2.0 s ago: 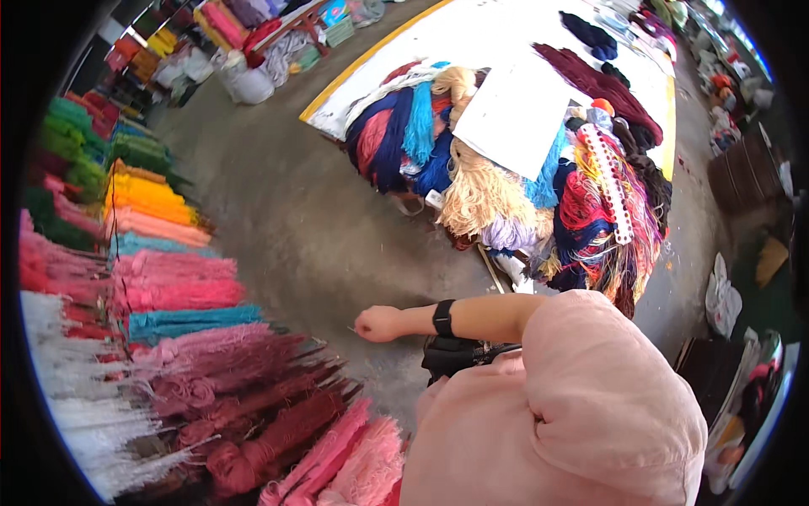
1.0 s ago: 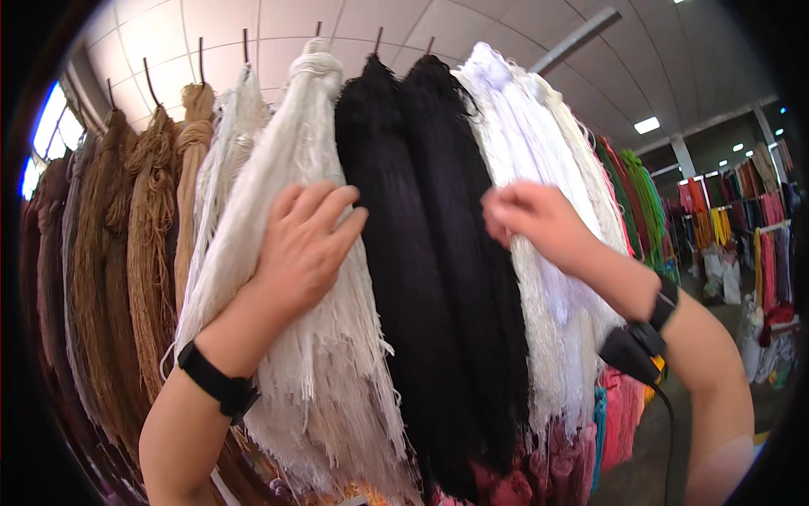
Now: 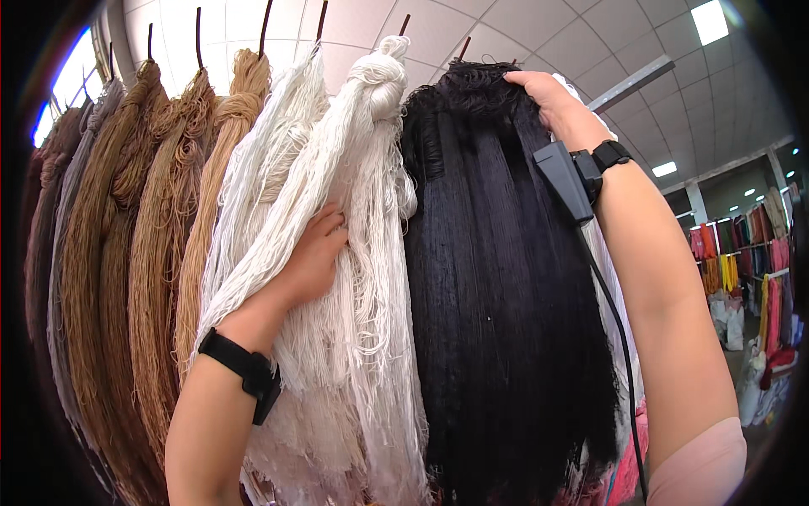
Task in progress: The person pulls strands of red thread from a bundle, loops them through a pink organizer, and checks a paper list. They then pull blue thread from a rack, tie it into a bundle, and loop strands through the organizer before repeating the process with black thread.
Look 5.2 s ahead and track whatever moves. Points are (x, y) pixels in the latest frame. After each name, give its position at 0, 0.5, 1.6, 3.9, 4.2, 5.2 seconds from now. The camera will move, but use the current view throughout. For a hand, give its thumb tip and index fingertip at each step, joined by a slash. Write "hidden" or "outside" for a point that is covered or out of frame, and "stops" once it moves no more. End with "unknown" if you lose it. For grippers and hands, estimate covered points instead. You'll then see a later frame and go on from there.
off-white knotted thread skein: (316, 202) (312, 196) (304, 197) hidden hidden (392, 242)
black thread skein: (506, 278) (508, 275) (512, 275) hidden hidden (501, 352)
right hand: (505, 75)/(496, 84) (508, 56)/(508, 66) (505, 70)/(497, 79) unknown

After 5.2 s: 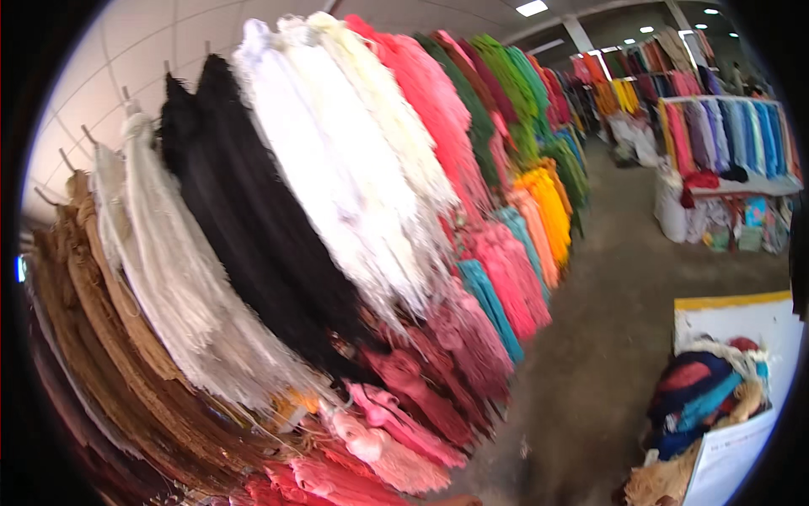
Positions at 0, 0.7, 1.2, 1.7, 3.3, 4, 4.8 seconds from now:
off-white knotted thread skein: (190, 266) (190, 266) (190, 266) (151, 204) (153, 236) (151, 235) (148, 231)
black thread skein: (240, 253) (240, 253) (237, 216) (250, 195) (255, 211) (245, 200) (245, 192)
left hand: outside/(482, 503) (219, 187)/(189, 165) (213, 175)/(211, 147) (159, 216)/(159, 209) (157, 290)/(159, 272) stops
right hand: (652, 505)/(658, 502) (454, 363)/(452, 359) (194, 103)/(204, 94) (205, 69)/(205, 78) (274, 146)/(265, 138) (288, 123)/(276, 113) (306, 84)/(300, 87)

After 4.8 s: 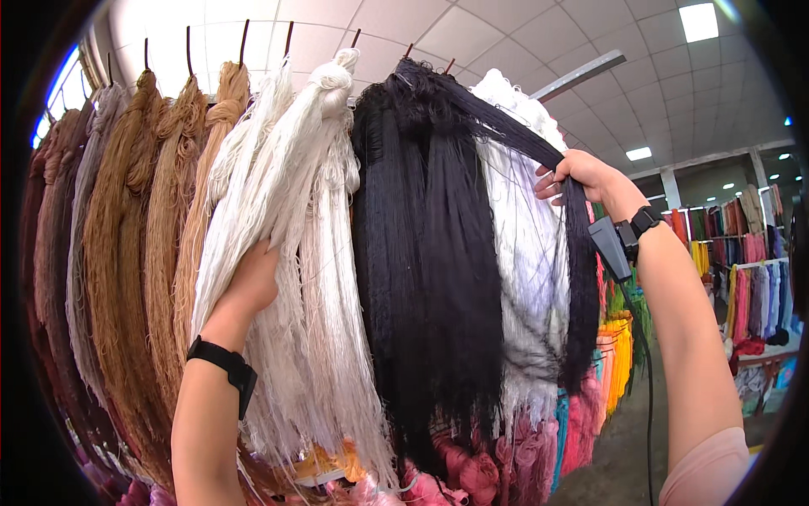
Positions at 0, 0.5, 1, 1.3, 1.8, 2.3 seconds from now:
black thread skein: (449, 240) (442, 242) (400, 250) (400, 250) (421, 251) (400, 248)
right hand: (562, 178)/(546, 176) (504, 219)/(491, 211) (468, 219)/(467, 226) (466, 219)/(461, 227) (429, 178)/(422, 160) (416, 107)/(412, 98)

